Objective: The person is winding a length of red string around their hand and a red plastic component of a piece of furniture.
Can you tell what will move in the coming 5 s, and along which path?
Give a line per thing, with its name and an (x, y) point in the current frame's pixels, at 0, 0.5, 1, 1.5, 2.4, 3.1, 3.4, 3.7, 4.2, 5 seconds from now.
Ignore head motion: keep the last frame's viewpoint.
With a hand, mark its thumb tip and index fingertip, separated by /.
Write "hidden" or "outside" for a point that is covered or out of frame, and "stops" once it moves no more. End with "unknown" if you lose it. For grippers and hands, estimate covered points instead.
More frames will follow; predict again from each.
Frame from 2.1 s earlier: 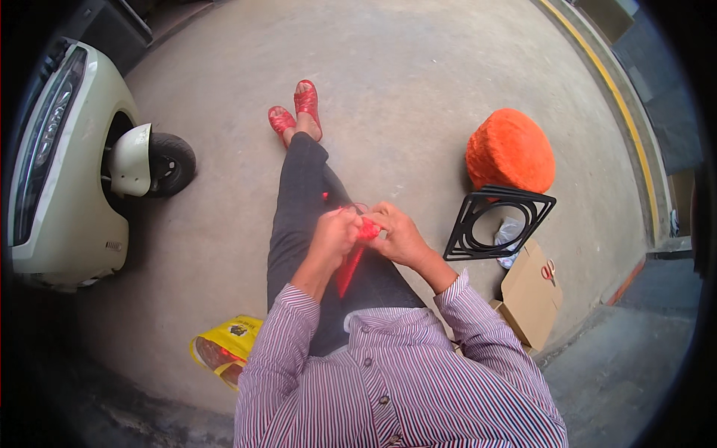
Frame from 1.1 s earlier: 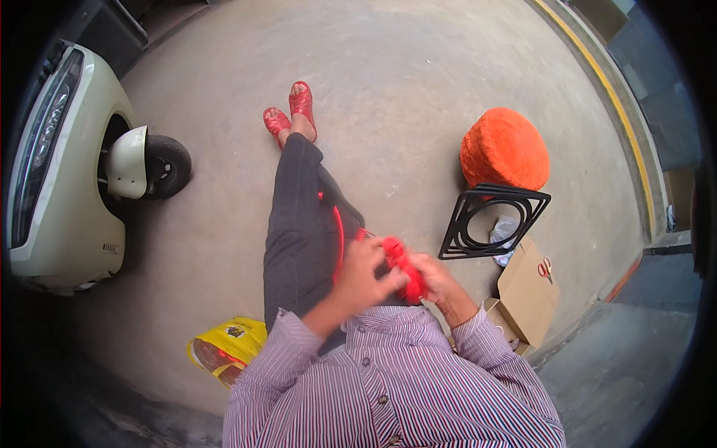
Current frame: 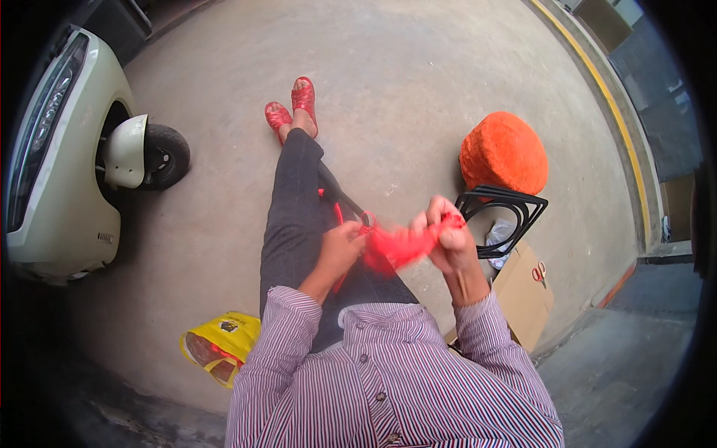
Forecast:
bundle of red string: (410, 241) (442, 323) (345, 227) (449, 202) (346, 229) (381, 204) (485, 218) (382, 241) (391, 261) (346, 223)
left hand: (367, 236)/(366, 228) (361, 222)/(353, 213) (337, 206)/(339, 219) (350, 208)/(352, 225) (340, 227)/(348, 216) (338, 225)/(337, 224) (355, 235)/(353, 234) (358, 243)/(357, 238) (365, 242)/(356, 233) (338, 198)/(342, 212)
right hand: (440, 232)/(430, 222) (438, 307)/(423, 297) (360, 230)/(357, 218) (465, 178)/(452, 178) (389, 224)/(378, 230) (383, 209)/(386, 198) (485, 203)/(479, 198) (372, 230)/(370, 230) (374, 253)/(374, 253) (365, 227)/(363, 215)

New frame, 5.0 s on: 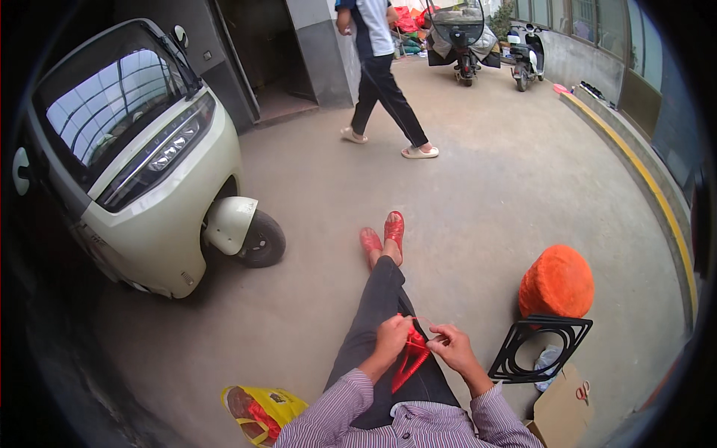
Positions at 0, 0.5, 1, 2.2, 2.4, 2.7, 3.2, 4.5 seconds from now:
bundle of red string: (413, 338) (518, 319) (496, 378) (451, 330) (460, 369) (483, 424) (438, 354) (458, 376)
left hand: (412, 317)/(412, 329) (425, 328)/(421, 341) (406, 328)/(408, 348) (417, 353)/(415, 350) (422, 359)/(421, 358) (425, 358)/(421, 353) (414, 338)/(414, 347) (435, 367)/(432, 358)
right hand: (428, 343)/(429, 333) (526, 310)/(515, 316) (501, 370)/(496, 376) (451, 336)/(457, 333) (485, 365)/(484, 360) (484, 443)/(472, 422) (444, 357)/(442, 349) (465, 359)/(453, 365)

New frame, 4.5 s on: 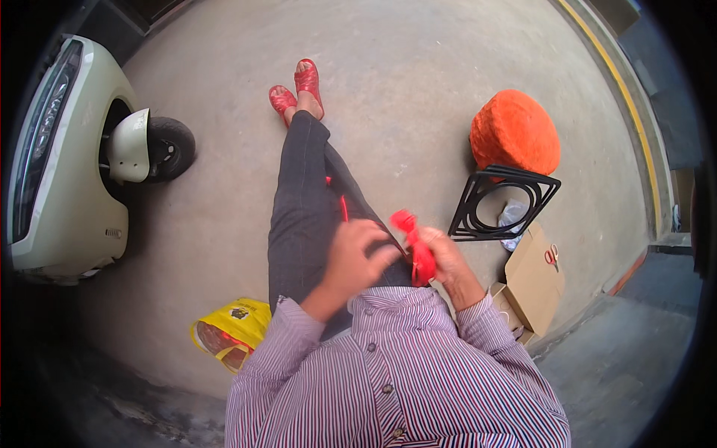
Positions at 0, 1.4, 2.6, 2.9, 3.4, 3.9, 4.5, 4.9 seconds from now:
bundle of red string: (417, 246) (451, 239) (360, 214) (439, 183) (484, 226) (353, 210) (378, 208) (431, 233)
black frame partly wrapped in red string: (347, 211) (348, 192) stops
left hand: (386, 242)/(379, 230) (371, 244)/(366, 235) (344, 194)/(342, 205) (359, 201)/(359, 217) (365, 214)/(361, 222) (339, 213)/(349, 199) (356, 220)/(354, 210) (374, 232)/(363, 226)
right hand: (421, 225)/(407, 232) (461, 218)/(437, 211) (365, 221)/(365, 205) (457, 173)/(442, 173) (490, 214)/(479, 216) (404, 200)/(392, 210) (370, 225)/(375, 214) (456, 211)/(432, 199)

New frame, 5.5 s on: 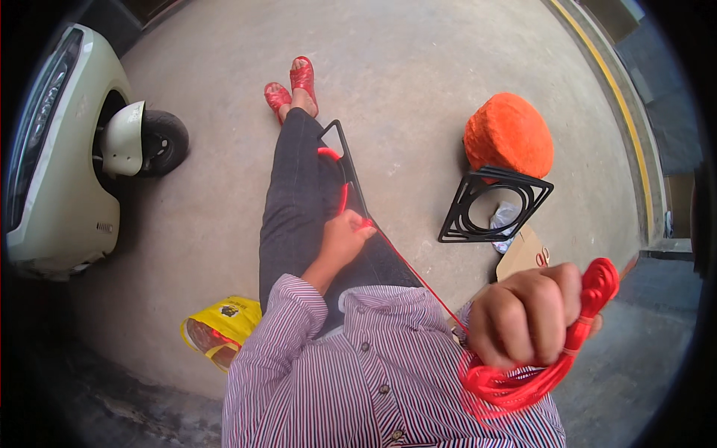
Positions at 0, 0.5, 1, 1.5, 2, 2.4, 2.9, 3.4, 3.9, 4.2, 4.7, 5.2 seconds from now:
bundle of red string: (555, 353) (494, 305) (350, 204) (485, 187) (454, 234) (358, 216) (370, 205) (437, 310) (384, 225) (344, 208) (461, 187) (395, 234)
left hand: (371, 228)/(360, 224) (351, 198)/(349, 195) (337, 192)/(338, 197) (354, 195)/(354, 212) (355, 208)/(353, 218) (349, 212)/(357, 195) (354, 216)/(348, 200) (369, 232)/(359, 228) (340, 194)/(344, 201) (335, 192)/(340, 200) (343, 193)/(351, 209) (390, 243)/(377, 221)
right hand: (600, 323)/(562, 330) (505, 292)/(497, 282) (364, 212)/(364, 201) (497, 168)/(488, 175) (456, 226)/(447, 239) (386, 215)/(377, 226) (375, 209)/(378, 199) (461, 299)/(445, 297) (391, 229)/(396, 218) (363, 213)/(363, 206) (474, 173)/(457, 174) (415, 225)/(398, 229)

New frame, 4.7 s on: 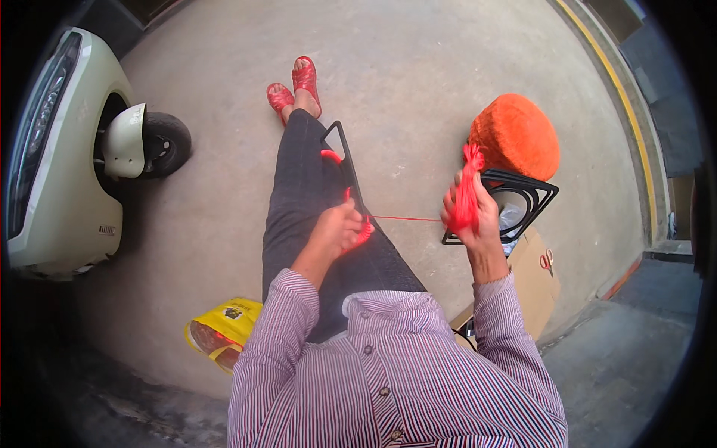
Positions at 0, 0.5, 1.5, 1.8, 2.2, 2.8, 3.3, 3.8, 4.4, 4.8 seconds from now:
bundle of red string: (466, 193) (399, 240) (392, 202) (414, 295) (438, 235) (363, 213) (552, 235) (393, 250) (373, 213) (489, 270)
left hand: (347, 198)/(354, 214) (394, 249)/(381, 227) (371, 233)/(367, 229) (375, 241)/(367, 237) (363, 216)/(363, 212) (349, 198)/(356, 211) (346, 205)/(354, 225) (394, 253)/(392, 239) (356, 221)/(350, 213) (374, 237)/(367, 233)
right hand: (479, 179)/(462, 180) (419, 231)/(402, 235) (419, 199)/(414, 199) (419, 291)/(404, 267) (434, 252)/(435, 230) (376, 220)/(373, 206) (564, 215)/(549, 229) (408, 237)/(389, 251) (378, 218)/(380, 206) (517, 255)/(477, 232)

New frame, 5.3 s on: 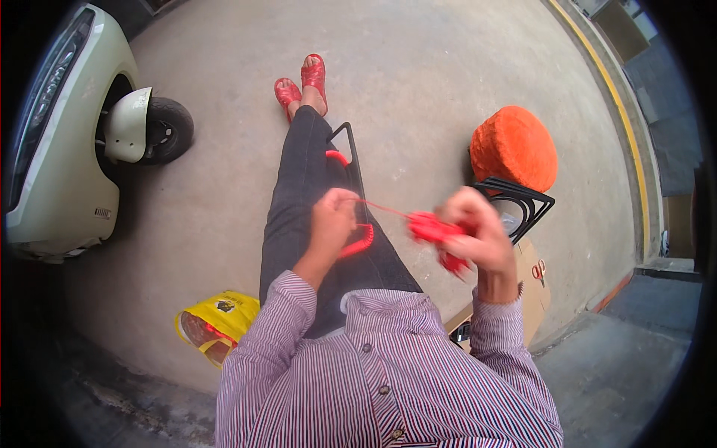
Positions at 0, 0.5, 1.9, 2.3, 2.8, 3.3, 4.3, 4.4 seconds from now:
bundle of red string: (439, 237) (356, 210) (326, 221) (415, 199) (403, 251) (432, 245) (452, 208) (490, 222)
black frame partly wrapped in red string: (351, 190) (351, 190) (351, 190) (350, 193) (362, 204) stops
left hand: (355, 203)/(360, 201) (343, 195)/(341, 203) (344, 218)/(349, 203) (354, 217)/(347, 194) (372, 244)/(362, 210) (378, 242)/(370, 207) (367, 214)/(367, 226) (367, 218)/(367, 229)
right hand: (451, 242)/(452, 228) (372, 220)/(371, 210) (383, 209)/(379, 205) (432, 199)/(430, 195) (402, 234)/(395, 224) (421, 248)/(418, 234) (466, 199)/(449, 199) (506, 200)/(483, 198)

